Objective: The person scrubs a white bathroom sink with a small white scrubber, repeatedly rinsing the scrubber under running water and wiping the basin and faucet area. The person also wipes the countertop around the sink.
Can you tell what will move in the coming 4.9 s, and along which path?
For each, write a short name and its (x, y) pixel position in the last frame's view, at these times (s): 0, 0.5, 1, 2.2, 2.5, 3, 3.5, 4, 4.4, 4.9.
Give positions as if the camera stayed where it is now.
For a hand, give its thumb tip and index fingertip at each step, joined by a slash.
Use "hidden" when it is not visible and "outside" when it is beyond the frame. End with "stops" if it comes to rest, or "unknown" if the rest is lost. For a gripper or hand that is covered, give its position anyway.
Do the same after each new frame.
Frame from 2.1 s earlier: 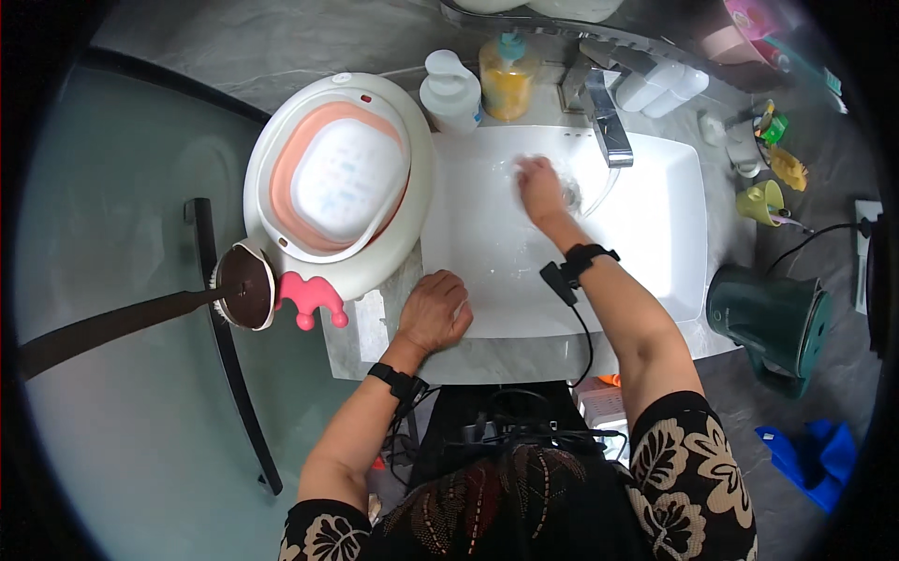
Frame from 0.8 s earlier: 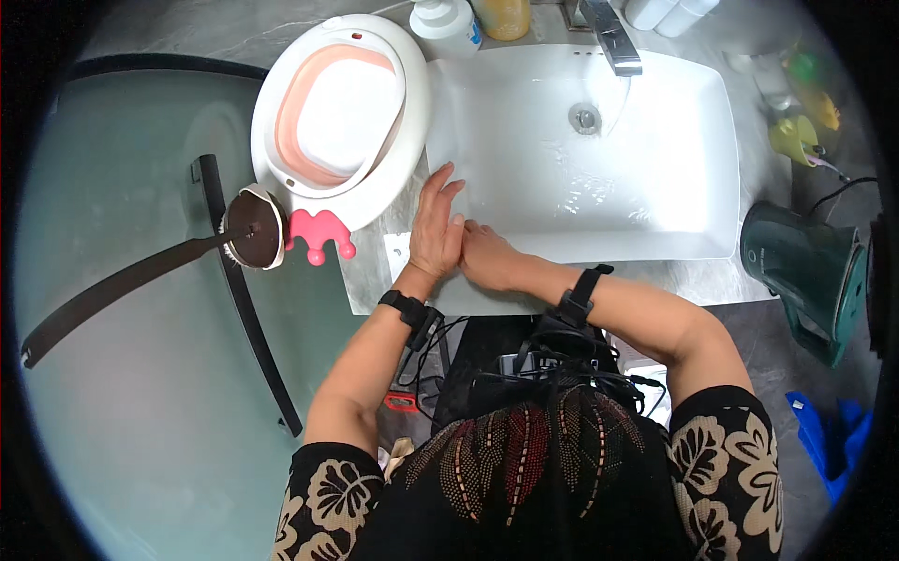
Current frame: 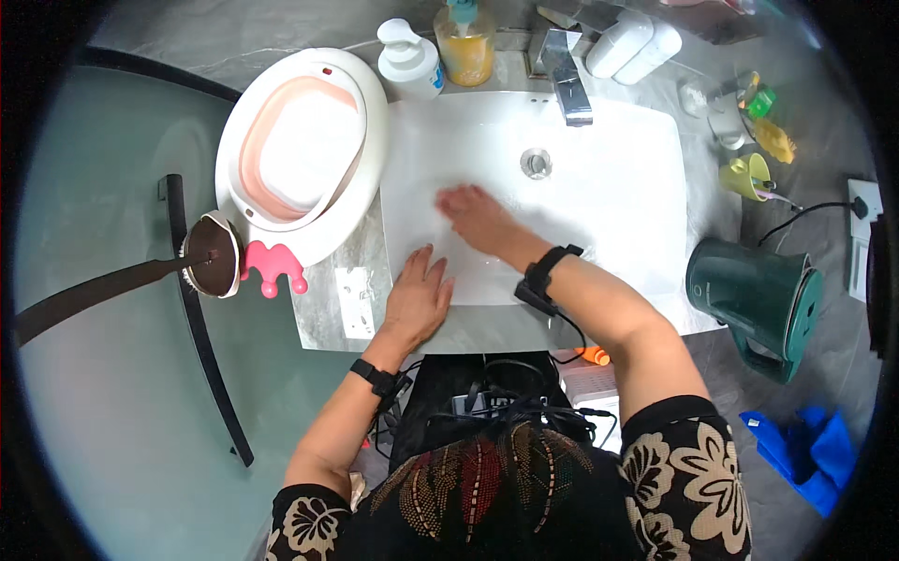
small white scrubber: hidden (556, 165) (612, 161) (644, 221) (571, 243) (636, 244) (534, 271) (659, 286) (610, 184) (541, 166)
right hand: (458, 228)/(443, 204) (550, 181)/(550, 169) (610, 170)/(608, 162) (647, 236)/(645, 235) (572, 262)/(569, 262) (641, 253)/(635, 250) (543, 270)/(534, 268) (661, 298)/(655, 285) (615, 192)/(612, 182) (540, 169)/(542, 169)

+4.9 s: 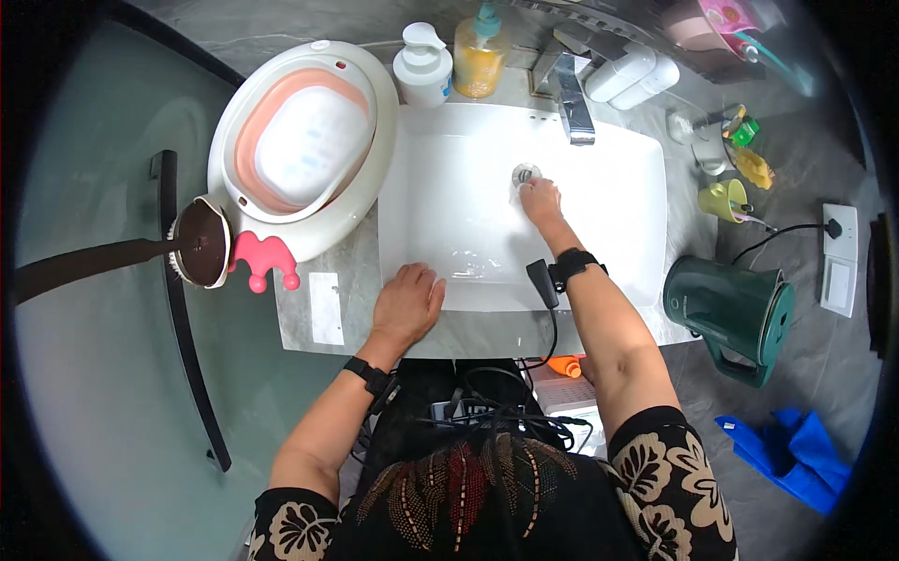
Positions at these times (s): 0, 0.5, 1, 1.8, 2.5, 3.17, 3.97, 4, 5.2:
small white scrubber: (527, 181) (599, 177) (479, 148) (452, 220) (517, 229) (542, 183) (571, 211) (563, 217) (406, 276)
left hand: (441, 285)/(432, 280) (437, 286)/(429, 278) (437, 286)/(430, 277) (441, 286)/(431, 280) (442, 289)/(434, 282) (438, 287)/(431, 281) (437, 287)/(431, 274) (438, 286)/(431, 273) (412, 291)/(396, 253)
right hand: (526, 184)/(527, 184) (600, 179)/(604, 173) (475, 169)/(479, 148) (457, 240)/(452, 238) (527, 247)/(518, 239) (546, 189)/(535, 169) (579, 225)/(570, 208) (570, 233)/(559, 216) (407, 279)/(404, 276)

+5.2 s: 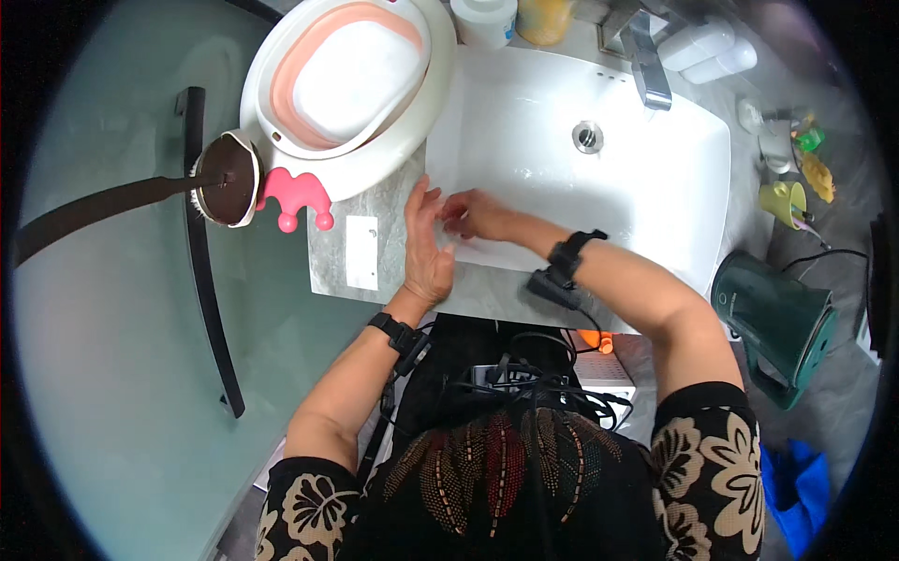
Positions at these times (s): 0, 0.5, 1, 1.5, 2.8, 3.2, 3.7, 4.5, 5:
small white scrubber: (449, 224) (444, 242) (524, 243) (650, 271) (681, 176) (636, 161) (658, 165) (689, 172) (666, 141)
left hand: (456, 241)/(442, 198) (433, 234)/(407, 182) (440, 236)/(418, 182) (459, 236)/(446, 189) (465, 235)/(456, 202) (464, 238)/(453, 206) (462, 236)/(458, 204) (468, 235)/(463, 206) (471, 239)/(466, 208)
right hand: (451, 228)/(447, 225) (448, 253)/(445, 244) (525, 251)/(518, 249) (651, 273)/(649, 271) (682, 184)/(681, 188) (640, 159)/(640, 159) (620, 133)/(618, 122) (690, 173)/(690, 180) (661, 137)/(665, 135)

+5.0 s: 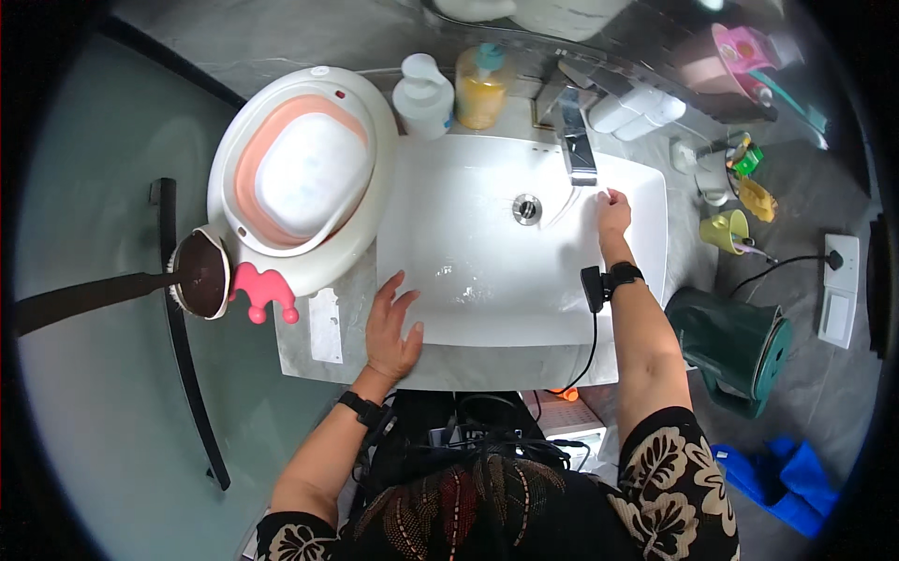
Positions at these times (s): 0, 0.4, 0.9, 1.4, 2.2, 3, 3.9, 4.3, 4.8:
small white scrubber: (603, 196) (522, 191) (486, 157) (558, 165) (543, 162) (406, 155) (417, 206) (406, 204) (538, 219)
right hand: (598, 194)/(602, 191) (530, 190)/(531, 184) (478, 152)/(485, 150) (560, 161)/(563, 162) (549, 162)/(555, 158) (402, 157)/(404, 153) (416, 212)/(415, 204) (410, 219)/(409, 207) (528, 228)/(532, 222)

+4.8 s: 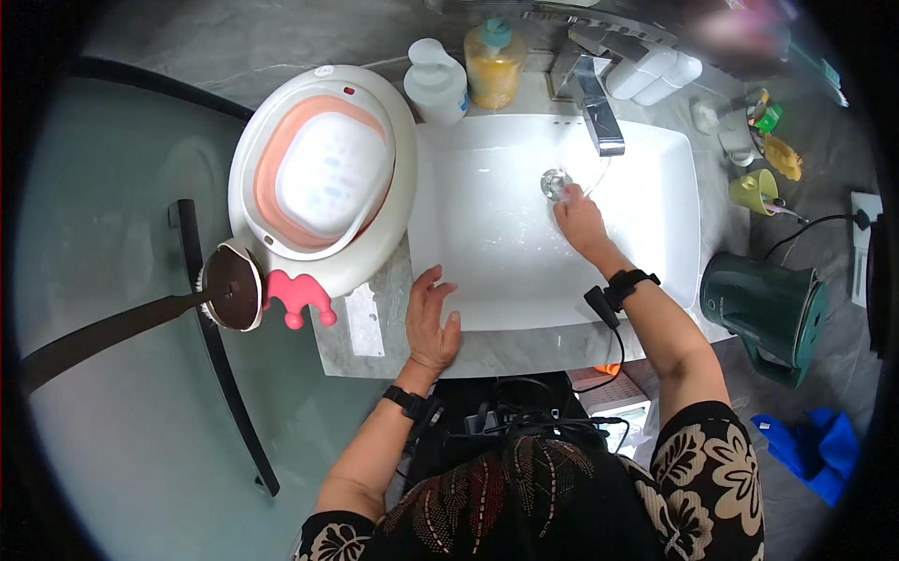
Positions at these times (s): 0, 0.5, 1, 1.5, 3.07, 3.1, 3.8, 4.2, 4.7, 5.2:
small white scrubber: (569, 192) (560, 189) (589, 197) (595, 169) (530, 161) (515, 161) (499, 144) (477, 240) (451, 231) (461, 296)
left hand: (457, 312)/(453, 287) (459, 309)/(453, 285) (458, 309)/(454, 289) (455, 309)/(449, 289) (462, 313)/(455, 290) (464, 313)/(456, 290) (458, 315)/(451, 291) (459, 312)/(454, 289) (425, 313)/(415, 274) (436, 302)/(419, 272)
right hand: (560, 202)/(563, 196) (559, 203)/(562, 195) (592, 203)/(591, 190) (597, 181)/(590, 171) (522, 175)/(520, 157) (516, 175)/(515, 156) (485, 145)/(504, 143) (484, 255)/(481, 250) (453, 239)/(450, 224) (468, 306)/(475, 304)

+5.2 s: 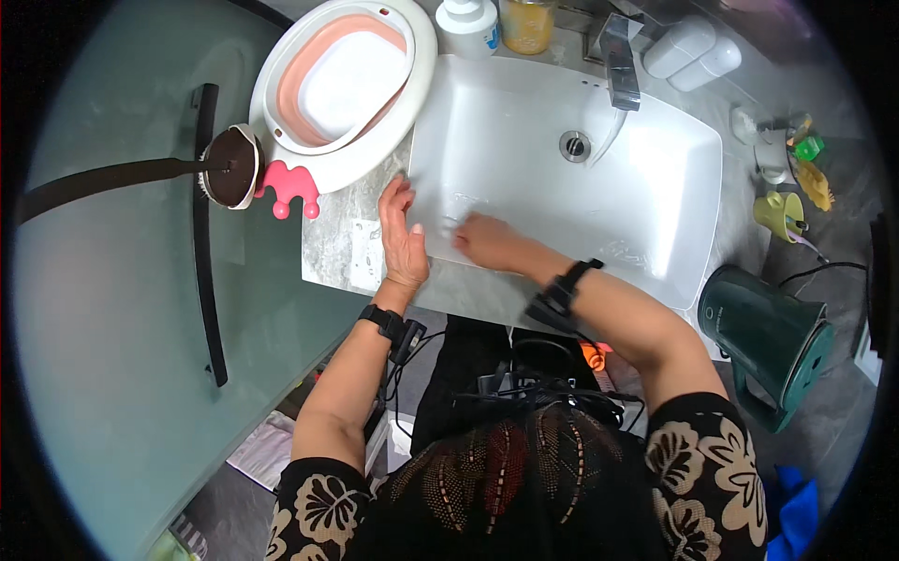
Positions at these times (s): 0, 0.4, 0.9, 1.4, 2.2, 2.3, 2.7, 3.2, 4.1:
small white scrubber: (455, 234) (501, 239) (467, 91) (431, 246) (454, 225) (494, 229) (640, 190) (613, 199) (655, 158)
right hand: (459, 245)/(467, 246) (501, 245)/(501, 239) (460, 85)/(469, 90) (434, 249)/(449, 255) (459, 236)/(458, 227) (499, 243)/(498, 234) (644, 199)/(642, 193) (614, 214)/(613, 204) (662, 164)/(661, 157)

